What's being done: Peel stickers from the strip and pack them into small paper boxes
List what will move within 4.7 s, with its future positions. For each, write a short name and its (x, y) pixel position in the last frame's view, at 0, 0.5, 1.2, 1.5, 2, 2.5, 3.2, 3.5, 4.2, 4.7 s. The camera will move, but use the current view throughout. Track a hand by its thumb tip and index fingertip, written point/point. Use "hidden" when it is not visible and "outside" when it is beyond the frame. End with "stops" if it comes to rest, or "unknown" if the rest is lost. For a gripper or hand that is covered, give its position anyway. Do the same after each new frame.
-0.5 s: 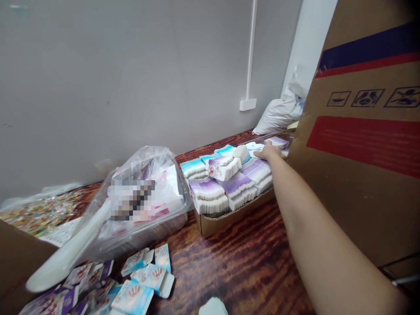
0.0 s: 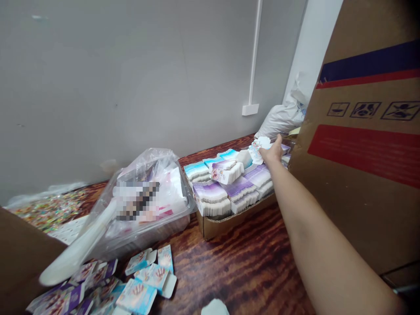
bunch of flat blue paper boxes: (261, 149) (270, 154) hidden hidden hidden hidden hidden hidden hidden hidden
right hand: (261, 150)/(278, 136) (272, 153)/(287, 138) unknown

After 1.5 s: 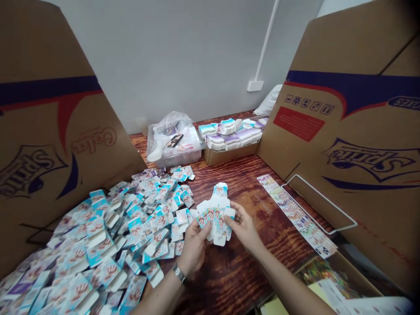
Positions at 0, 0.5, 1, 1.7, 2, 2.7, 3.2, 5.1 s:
bunch of flat blue paper boxes: (214, 219) (200, 236) (191, 250) (192, 252) (189, 250) (176, 242) (188, 242) (219, 191)
left hand: (212, 221)/(213, 218) (200, 241)/(199, 231) (196, 257)/(193, 245) (195, 260)/(192, 246) (187, 254)/(181, 243) (178, 244)/(170, 235) (191, 245)/(187, 237) (219, 188)/(218, 188)
right hand: (224, 218)/(227, 204) (223, 232)/(222, 226) (214, 240)/(212, 232) (211, 242)/(210, 235) (209, 243)/(208, 238) (214, 238)/(215, 230) (195, 247)/(195, 229) (220, 195)/(223, 190)

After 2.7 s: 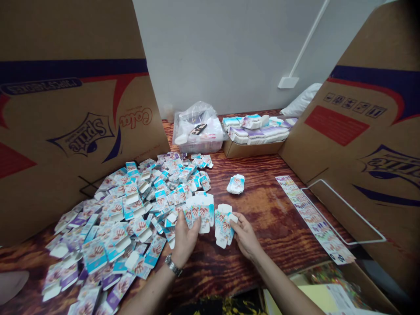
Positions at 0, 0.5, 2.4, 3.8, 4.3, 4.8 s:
small stack of flat blue paper boxes: (236, 184) (236, 184) (236, 182) (284, 111) (274, 116) hidden
bunch of flat blue paper boxes: (198, 213) (208, 216) (236, 181) (284, 111) (274, 116) (271, 111)
left hand: (199, 216)/(191, 208) (209, 219)/(205, 213) (237, 179)/(235, 179) unknown
right hand: (230, 219)/(230, 214) (213, 222)/(213, 208) (237, 186)/(239, 182) (285, 114)/(292, 110) (271, 120)/(277, 112) (266, 122)/(268, 115)

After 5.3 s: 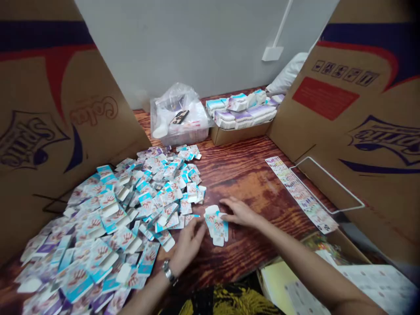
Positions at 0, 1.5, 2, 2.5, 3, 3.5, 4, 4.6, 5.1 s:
small blue and white paper box: (216, 224) (213, 232) (215, 240) (216, 242) (204, 260) (204, 257) (192, 251) (193, 253) (184, 253)
left hand: (206, 223)/(208, 218) (205, 263)/(206, 251) (211, 263)/(209, 249) (208, 262)/(208, 247) (192, 260)/(193, 247) (204, 271)/(198, 247) (190, 260)/(185, 238) (188, 263)/(185, 241) (188, 264)/(176, 245)
right hand: (223, 216)/(220, 203) (213, 235)/(211, 213) (215, 243)/(215, 225) (218, 242)/(216, 232) (212, 257)/(211, 244) (206, 251)/(209, 251) (194, 262)/(192, 260) (192, 264)/(188, 263) (197, 264)/(187, 258)

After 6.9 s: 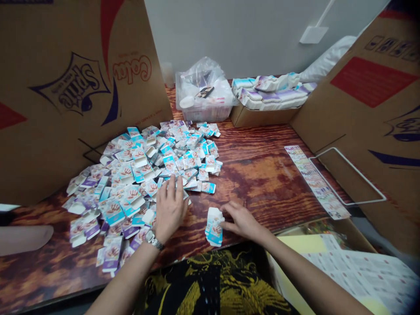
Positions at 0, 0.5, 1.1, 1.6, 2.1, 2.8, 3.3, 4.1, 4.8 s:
small blue and white paper box: (180, 196) (171, 205) hidden hidden hidden hidden hidden hidden hidden
small blue and white paper box: (215, 225) (215, 220) (212, 209) (211, 210) (206, 211) (178, 218) stops
small blue and white paper box: hidden hidden (215, 231) (215, 231) (215, 231) (214, 220) (213, 209) (215, 207) (210, 211)
left hand: (189, 198)/(184, 178) (215, 229)/(212, 208) (207, 218)/(207, 199) (210, 218)/(210, 202) (205, 214)/(201, 191) (214, 228)/(211, 206) (210, 219)/(207, 201) (207, 217)/(208, 197) (209, 218)/(208, 200)
right hand: (220, 221)/(220, 211) (218, 217)/(221, 219) (215, 216)/(209, 208) (219, 201)/(212, 201) (212, 213)/(202, 202) (218, 216)/(221, 215) (217, 213)/(215, 212) (215, 215)/(211, 207) (215, 205)/(211, 203)

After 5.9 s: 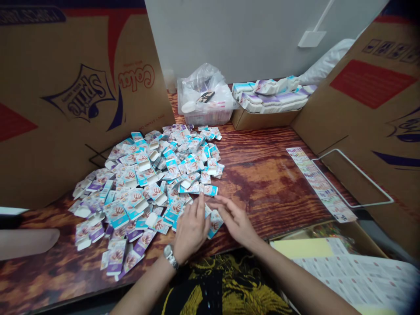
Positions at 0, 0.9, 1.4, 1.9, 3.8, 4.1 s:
small blue and white paper box: (205, 211) (189, 206) (189, 206) (189, 206) hidden hidden
small blue and white paper box: (214, 224) (213, 224) (213, 221) (213, 213) hidden hidden
left hand: (204, 213)/(201, 192) (212, 234)/(210, 214) (212, 227)/(211, 208) (212, 223)/(211, 209) (191, 201)/(196, 186) (198, 205)/(202, 189)
right hand: (220, 212)/(214, 201) (217, 226)/(218, 226) (216, 225)/(215, 224) (220, 218)/(213, 215) (288, 182)/(289, 174) (314, 187)/(318, 182)

